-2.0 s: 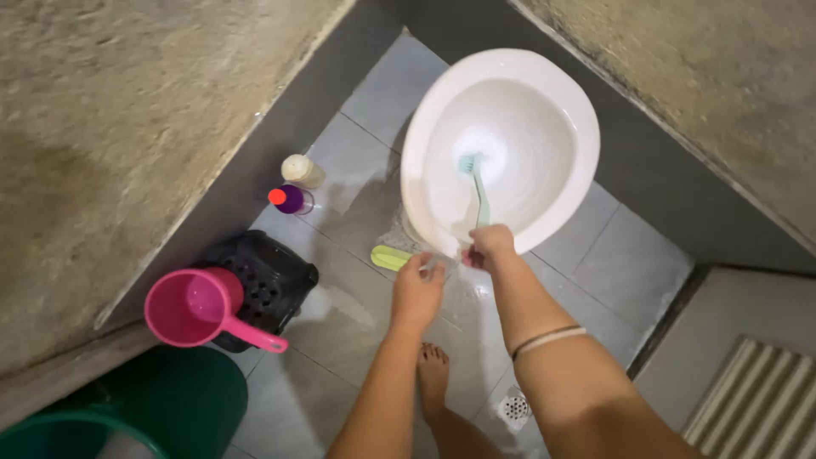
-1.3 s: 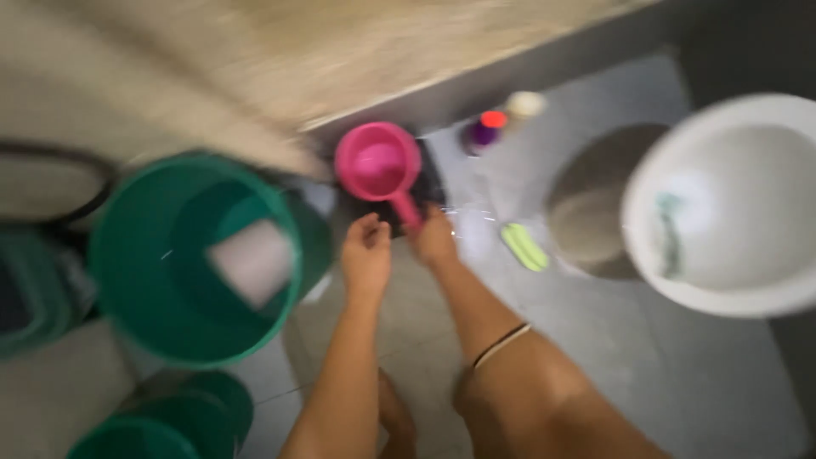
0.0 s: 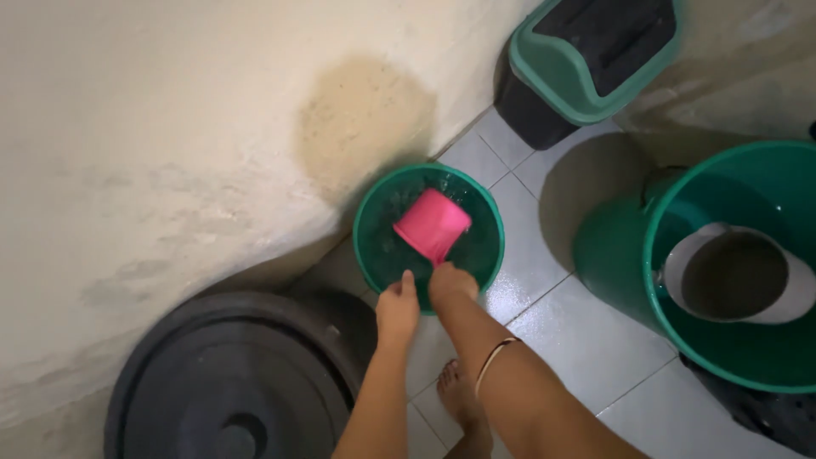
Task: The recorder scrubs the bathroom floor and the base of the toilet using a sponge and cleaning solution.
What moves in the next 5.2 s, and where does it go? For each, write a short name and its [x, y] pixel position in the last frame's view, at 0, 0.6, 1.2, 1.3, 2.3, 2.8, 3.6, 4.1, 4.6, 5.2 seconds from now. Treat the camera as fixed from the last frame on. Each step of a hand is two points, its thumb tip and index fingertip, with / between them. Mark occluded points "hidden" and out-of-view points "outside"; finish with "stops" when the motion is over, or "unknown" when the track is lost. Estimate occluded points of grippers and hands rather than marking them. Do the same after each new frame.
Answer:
pink plastic water dipper: [432, 226] [538, 352] outside outside outside hidden hidden hidden hidden hidden
left hand: [410, 271]/[408, 281] [370, 300]/[398, 306] outside outside outside unknown
right hand: [442, 273]/[447, 272] [526, 440]/[522, 440] outside outside outside unknown

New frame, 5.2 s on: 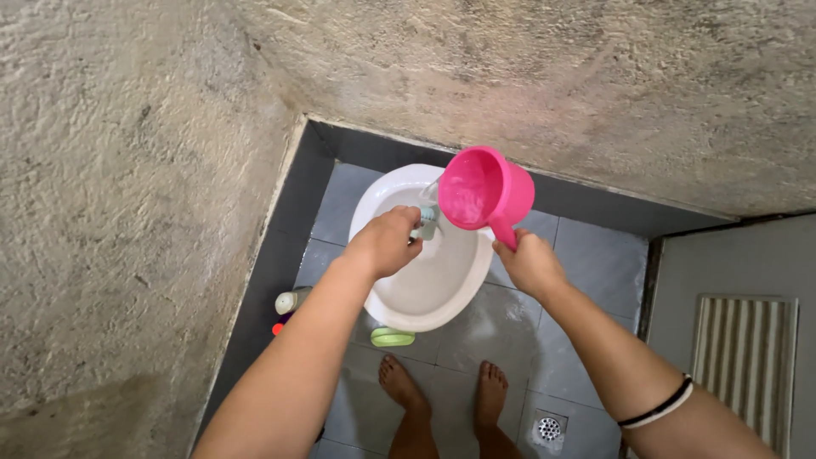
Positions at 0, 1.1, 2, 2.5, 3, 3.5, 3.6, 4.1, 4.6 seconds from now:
pink plastic water dipper: [486, 190] [488, 161] [478, 147] [469, 139] [461, 132] [457, 129] [462, 133] [499, 163] [471, 157]
left hand: [418, 243]/[416, 227] [434, 218]/[427, 192] [440, 201]/[430, 187] [446, 193]/[440, 182] [431, 196]/[430, 186] [434, 198]/[432, 189] [437, 195]/[429, 189] [442, 216]/[426, 198] [441, 199]/[433, 191]
right hand: [496, 244]/[510, 246] [529, 245]/[553, 246] [520, 232]/[545, 224] [513, 226]/[536, 212] [509, 224]/[533, 205] [510, 222]/[533, 198] [513, 217]/[530, 205] [544, 246]/[566, 226] [519, 238]/[544, 216]

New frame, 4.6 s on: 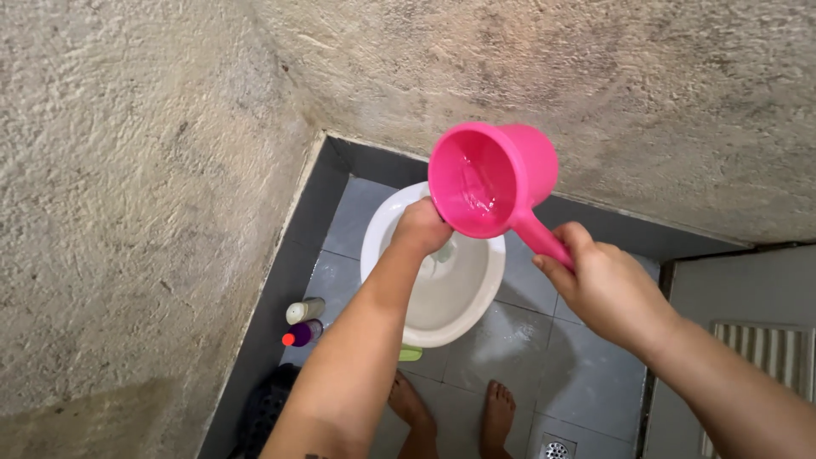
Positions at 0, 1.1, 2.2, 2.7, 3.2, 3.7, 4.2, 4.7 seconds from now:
pink plastic water dipper: [492, 180] [494, 201] [462, 154] [357, 113] [370, 143] [357, 130] [329, 127] [393, 239]
pale green toilet brush: [444, 250] [445, 239] [332, 137] [333, 118] [335, 131] [333, 119] stops
left hand: [457, 217]/[450, 209] [453, 233]/[444, 227] [311, 81]/[314, 78] [304, 69]/[291, 68] [291, 69]/[285, 81] [334, 102]/[326, 113] [297, 114]/[304, 129] [349, 223]/[357, 232]
right hand: [538, 260]/[563, 240] [544, 298]/[571, 280] [515, 219]/[514, 232] [390, 138]/[395, 146] [394, 167]/[397, 172] [367, 150]/[374, 157] [351, 143]/[361, 153] [404, 224]/[411, 229]

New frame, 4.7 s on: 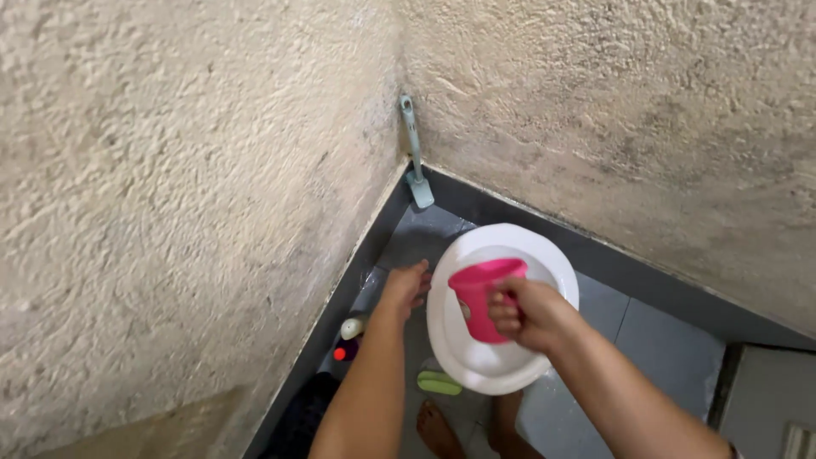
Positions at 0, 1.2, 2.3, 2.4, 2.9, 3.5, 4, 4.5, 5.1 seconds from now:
pink plastic water dipper: [485, 297] [715, 275] [618, 326] [603, 347] [544, 318] outside outside outside outside
left hand: [426, 260]/[429, 269] [522, 293]/[534, 301] [520, 306]/[526, 309] [524, 313]/[522, 312] [486, 321]/[462, 306] outside outside outside [337, 411]/[333, 406]
right hand: [497, 284]/[506, 292] [549, 327]/[560, 323] [566, 330]/[563, 326] [562, 329]/[569, 336] [492, 287]/[494, 293] outside outside outside [341, 398]/[343, 391]

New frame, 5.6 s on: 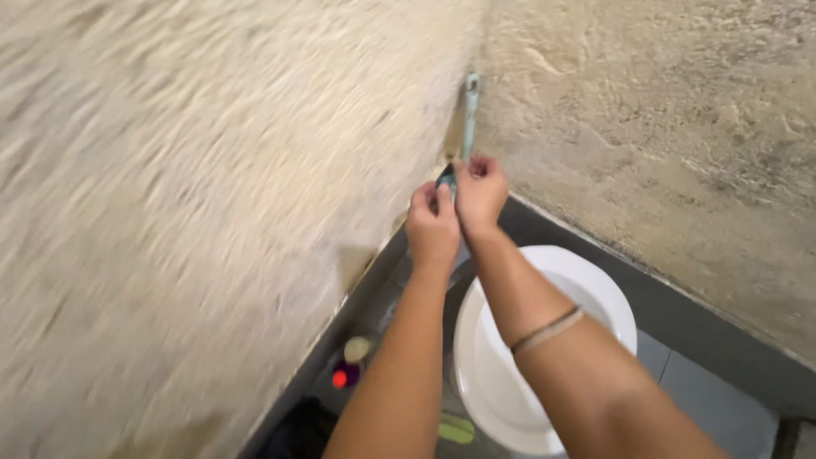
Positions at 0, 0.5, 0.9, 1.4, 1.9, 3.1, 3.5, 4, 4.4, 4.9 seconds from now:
pale green toilet brush: [468, 134] [457, 131] [535, 132] outside [703, 349] [657, 331] [600, 315] stops
purple cleaner bottle with orange cap: [347, 375] [347, 375] [347, 375] [347, 375] [347, 375] [347, 375] [347, 375] [360, 360] [368, 358] [396, 352]
left hand: [444, 191]/[434, 189] [448, 155]/[438, 149] [501, 153]/[495, 152] outside/[804, 285] [697, 341]/[678, 341] [642, 319]/[633, 303] [444, 287]/[437, 284] [361, 330]/[354, 334] [368, 338]/[360, 340] [402, 342]/[394, 326]
right hand: [462, 166]/[471, 167] [453, 111]/[464, 103] [520, 140]/[535, 148] outside [686, 321]/[696, 332] [643, 306]/[660, 310] [457, 302]/[458, 292] [360, 376]/[369, 346] [354, 368]/[367, 345] [386, 358]/[398, 337]

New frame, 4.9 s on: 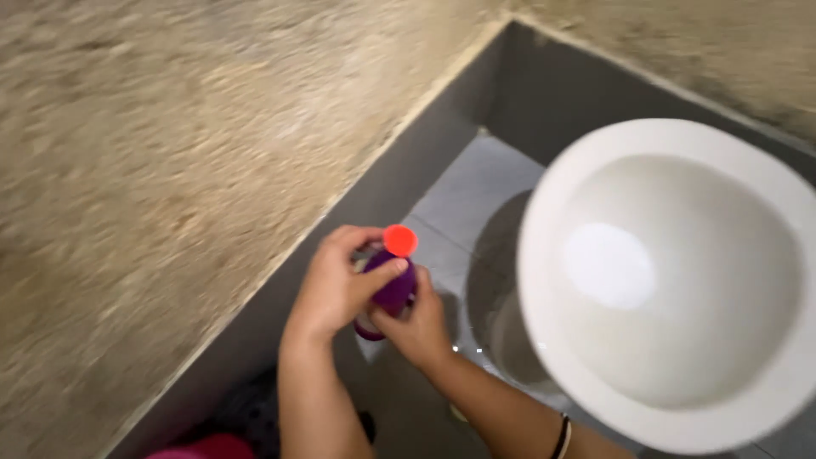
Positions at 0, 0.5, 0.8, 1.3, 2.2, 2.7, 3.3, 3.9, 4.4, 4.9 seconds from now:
purple cleaner bottle with orange cap: [388, 287] [419, 312] [416, 319] [643, 101] outside outside [597, 50] [578, 23] outside outside
left hand: [402, 273]/[392, 243] [393, 227]/[392, 215] [362, 218]/[362, 220] [365, 211]/[376, 202] [468, 215]/[467, 195] [469, 221]/[469, 204] [466, 210]/[466, 199] [461, 209]/[460, 195] [463, 208]/[459, 196] [467, 205]/[461, 194]
right hand: [370, 302]/[400, 273] [396, 336]/[417, 285] [390, 339]/[426, 281] [596, 131]/[648, 84] outside outside [567, 15]/[565, 51] outside/[555, 28] outside/[544, 1] outside

